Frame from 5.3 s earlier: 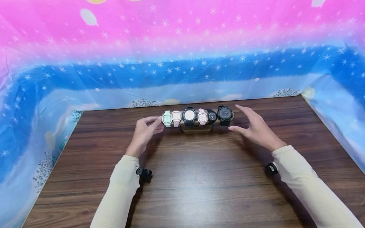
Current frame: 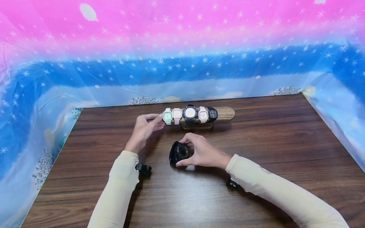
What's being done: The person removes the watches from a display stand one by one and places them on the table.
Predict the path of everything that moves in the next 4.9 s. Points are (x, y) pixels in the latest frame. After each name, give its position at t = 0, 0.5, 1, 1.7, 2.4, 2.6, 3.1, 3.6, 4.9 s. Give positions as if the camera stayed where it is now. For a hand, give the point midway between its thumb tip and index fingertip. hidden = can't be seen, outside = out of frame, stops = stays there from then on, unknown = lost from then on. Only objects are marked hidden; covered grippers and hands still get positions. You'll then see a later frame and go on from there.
chunky black digital watch: (179, 153) (173, 154) stops
right hand: (176, 153) (169, 153) (170, 153) (170, 152) (171, 150) (174, 147) (192, 130) (211, 115) (204, 115)

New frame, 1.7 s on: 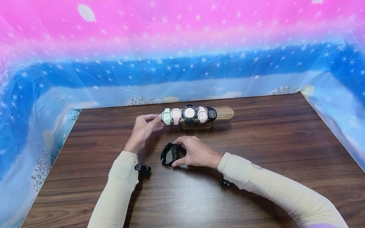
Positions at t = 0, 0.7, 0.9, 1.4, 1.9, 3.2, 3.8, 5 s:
slim black square watch: (212, 114) (212, 114) (212, 114) (212, 114) (212, 114) (212, 114) (215, 114) (233, 114)
right hand: (170, 152) (171, 151) (174, 147) (192, 130) (210, 115) (203, 115) (206, 115) (224, 114)

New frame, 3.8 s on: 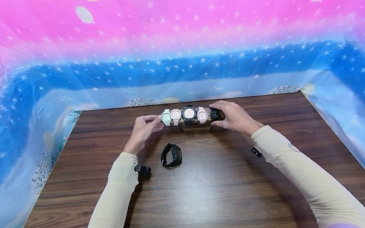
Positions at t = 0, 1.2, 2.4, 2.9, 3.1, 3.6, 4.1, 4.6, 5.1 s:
slim black square watch: (215, 115) (233, 114) (240, 128) (225, 136) (218, 139) (202, 146) (194, 149) stops
right hand: (206, 115) (223, 114) (232, 128) (218, 135) (212, 138) (195, 144) (187, 147) (189, 149) (191, 149)

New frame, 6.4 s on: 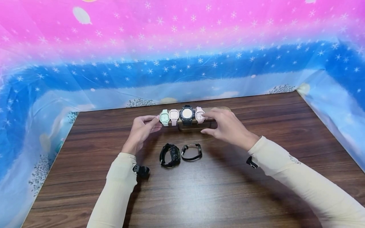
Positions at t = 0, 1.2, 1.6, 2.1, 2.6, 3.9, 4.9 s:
pink square watch: (200, 115) (200, 115) (200, 115) (203, 115) (210, 114) (224, 114) (230, 114)
right hand: (197, 123) (194, 116) (194, 116) (196, 116) (203, 116) (216, 115) (221, 114)

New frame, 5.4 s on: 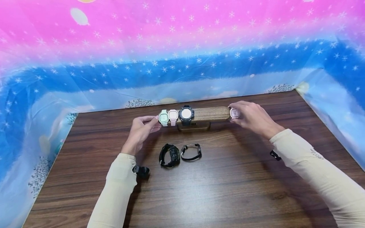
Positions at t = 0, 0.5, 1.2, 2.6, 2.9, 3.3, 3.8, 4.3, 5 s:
pink square watch: (234, 113) (241, 116) (235, 129) (214, 148) stops
right hand: (226, 114) (233, 117) (228, 130) (210, 146) (210, 147) (210, 147) (210, 145) (202, 127) (183, 116)

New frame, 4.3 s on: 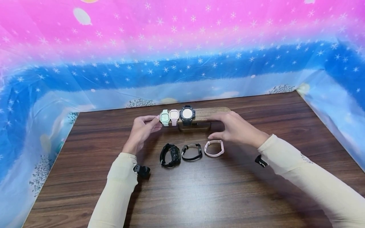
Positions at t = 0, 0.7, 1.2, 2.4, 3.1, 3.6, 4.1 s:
right hand: (203, 127) (184, 116) (183, 115) (186, 116) (189, 115) (205, 112) (215, 114)

